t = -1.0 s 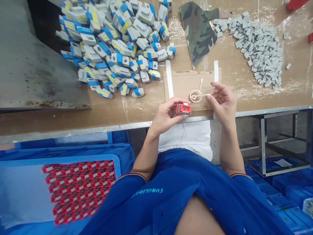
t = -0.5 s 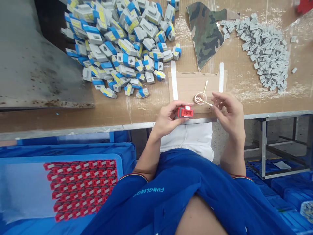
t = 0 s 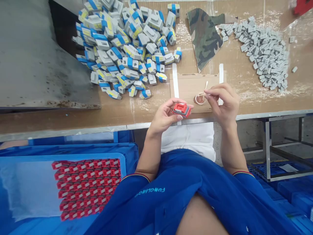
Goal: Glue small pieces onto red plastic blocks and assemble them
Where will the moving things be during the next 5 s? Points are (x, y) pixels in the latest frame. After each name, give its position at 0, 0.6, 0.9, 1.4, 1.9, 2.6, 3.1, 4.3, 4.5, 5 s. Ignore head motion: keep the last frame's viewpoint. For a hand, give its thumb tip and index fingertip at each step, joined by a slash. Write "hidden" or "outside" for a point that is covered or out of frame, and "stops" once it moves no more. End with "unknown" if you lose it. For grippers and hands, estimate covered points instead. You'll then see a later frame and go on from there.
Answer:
red plastic block: (182, 109) (186, 110) (187, 111) (187, 111) (188, 112) (187, 110) (160, 119) (177, 127) (180, 126) (182, 128)
cotton swab: (206, 94) (211, 97) (205, 108) (199, 108) (202, 113) (208, 96) hidden hidden hidden hidden
gray plastic piece with blue and yellow stripes: (161, 77) (161, 77) (161, 77) (161, 77) (161, 77) (161, 77) (163, 76) (188, 123) (196, 123) (198, 123)
left hand: (186, 118)/(184, 105) (192, 119)/(188, 105) (194, 119)/(190, 106) (194, 119)/(192, 106) (195, 119)/(192, 107) (193, 119)/(190, 105) (167, 126)/(163, 110) (181, 138)/(179, 118) (184, 137)/(182, 117) (187, 140)/(186, 117)
right hand: (206, 95)/(203, 94) (220, 94)/(222, 99) (209, 110)/(214, 110) (198, 110)/(203, 110) (201, 112)/(205, 115) (207, 98)/(211, 89) (162, 81)/(160, 75) (187, 130)/(188, 117) (197, 126)/(196, 116) (197, 132)/(193, 115)

